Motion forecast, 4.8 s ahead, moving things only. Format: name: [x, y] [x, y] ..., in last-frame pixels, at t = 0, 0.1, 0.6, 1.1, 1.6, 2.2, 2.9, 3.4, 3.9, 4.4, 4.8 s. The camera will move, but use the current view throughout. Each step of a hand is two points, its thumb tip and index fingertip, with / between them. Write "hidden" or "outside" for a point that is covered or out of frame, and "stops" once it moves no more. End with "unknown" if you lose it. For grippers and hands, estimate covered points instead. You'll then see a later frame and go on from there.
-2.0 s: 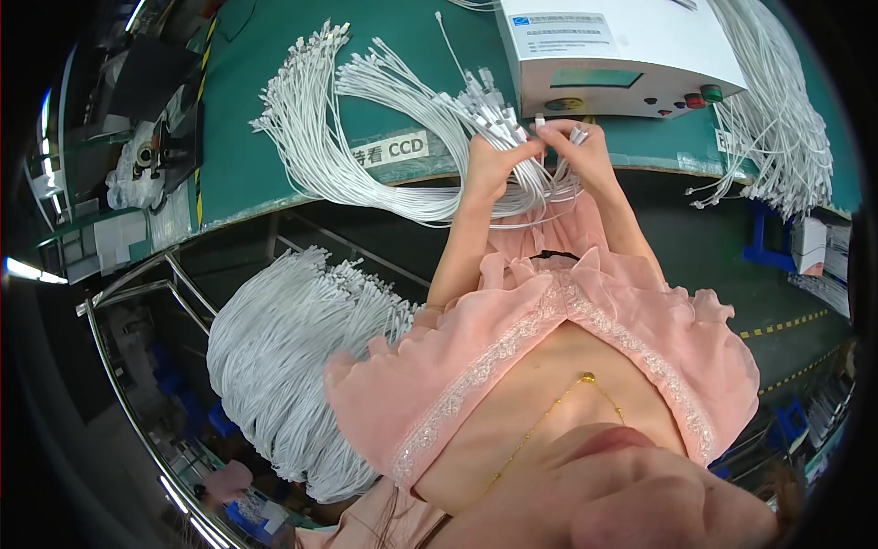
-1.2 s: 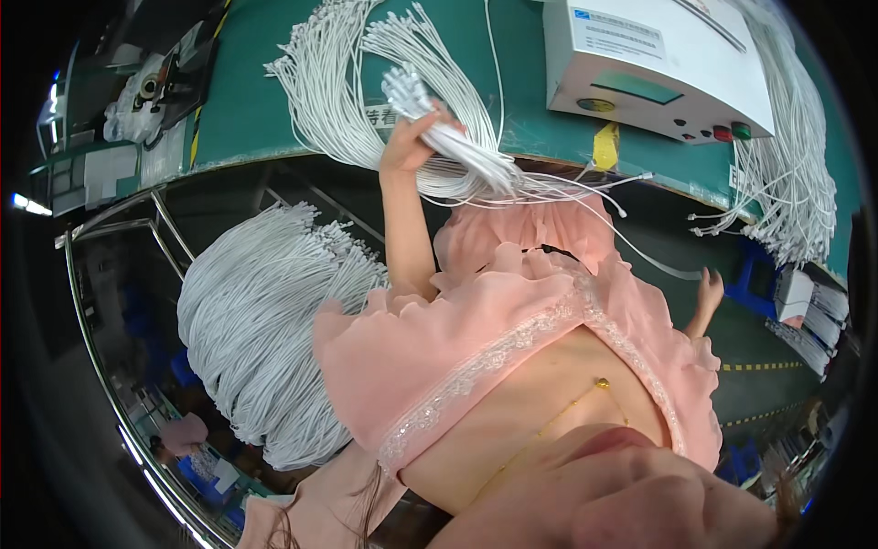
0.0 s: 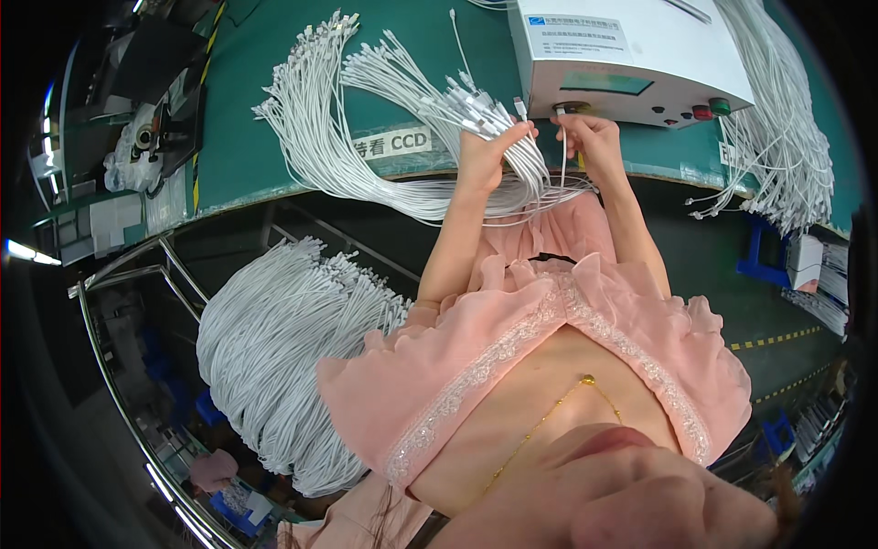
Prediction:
white USB cable: [564, 162] [561, 162] [561, 168] [578, 169] [568, 172] [578, 170] [580, 171] [569, 169] [576, 169] [571, 169] [580, 167]
left hand: [524, 130]/[516, 118] [524, 129]/[514, 118] [541, 143]/[525, 125] [527, 134]/[519, 124] [539, 143]/[529, 135] [530, 136]/[519, 124] [526, 132]/[520, 121] [528, 133]/[518, 120] [534, 136]/[528, 123] [539, 141]/[529, 126] [539, 143]/[534, 130]
right hand: [565, 118]/[555, 122] [563, 116]/[554, 120] [549, 133]/[539, 133] [565, 116]/[562, 124] [552, 128]/[541, 129] [566, 117]/[560, 121] [563, 118]/[560, 125] [558, 116]/[549, 119] [567, 116]/[559, 122] [558, 123]/[549, 129] [567, 120]/[562, 129]

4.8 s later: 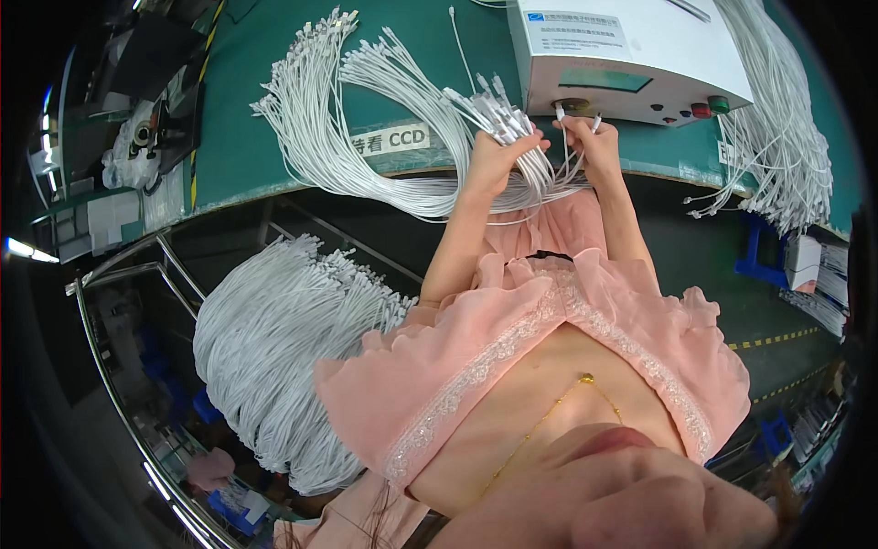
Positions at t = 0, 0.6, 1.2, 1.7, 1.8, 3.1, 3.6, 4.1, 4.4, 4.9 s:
bundle of white cables: [532, 165] [529, 164] [521, 160] [526, 171] [525, 173] [515, 174] [510, 167] [523, 154] [521, 154] [533, 167]
white USB cable: [578, 165] [568, 167] [574, 162] [572, 169] [577, 178] [565, 195] hidden hidden hidden hidden
white USB cable: hidden hidden hidden hidden hidden hidden [570, 189] [558, 150] [558, 149] [556, 167]
left hand: [536, 140]/[532, 128] [537, 141]/[528, 122] [525, 141]/[519, 126] [531, 142]/[525, 133] [527, 141]/[520, 134] [513, 140]/[505, 138] [495, 115]/[501, 125] [515, 123]/[514, 116] [516, 127]/[514, 117] [541, 147]/[539, 136]
right hand: [565, 117]/[559, 126] [553, 121]/[545, 124] [563, 111]/[558, 115] [561, 118]/[556, 122] [569, 136]/[563, 138] [598, 178]/[603, 180] [588, 178]/[587, 172] [560, 115]/[552, 117] [559, 113]/[552, 117] [546, 125]/[537, 128]

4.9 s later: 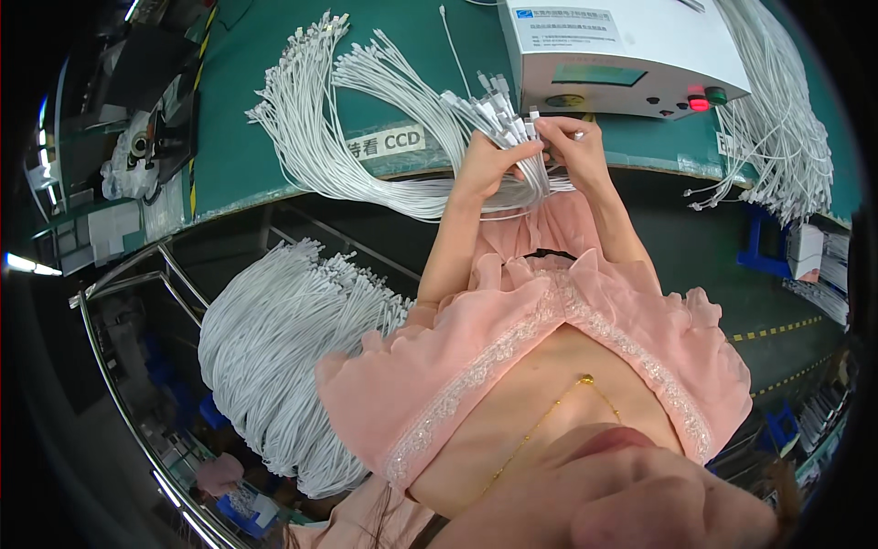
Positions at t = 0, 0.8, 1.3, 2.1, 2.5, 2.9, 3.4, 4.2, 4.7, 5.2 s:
bundle of white cables: [530, 165] [522, 154] [517, 150] [528, 157] [525, 157] [533, 162] [524, 158] [521, 156] [531, 165] [524, 157]
white USB cable: [553, 165] [558, 150] [555, 146] hidden hidden hidden hidden hidden hidden hidden
left hand: [538, 145]/[536, 134] [519, 127]/[515, 118] [513, 124]/[511, 116] [527, 130]/[522, 121] [527, 128]/[518, 125] [532, 132]/[530, 123] [530, 134]/[520, 128] [515, 122]/[515, 120] [542, 141]/[534, 130] [521, 126]/[520, 120]
right hand: [541, 122]/[533, 126] [556, 114]/[549, 119] [555, 106]/[550, 112] [558, 111]/[550, 113] [553, 110]/[546, 115] [555, 117]/[549, 120] [555, 107]/[548, 114] [555, 105]/[549, 111] [547, 123]/[539, 124] [557, 106]/[550, 110]

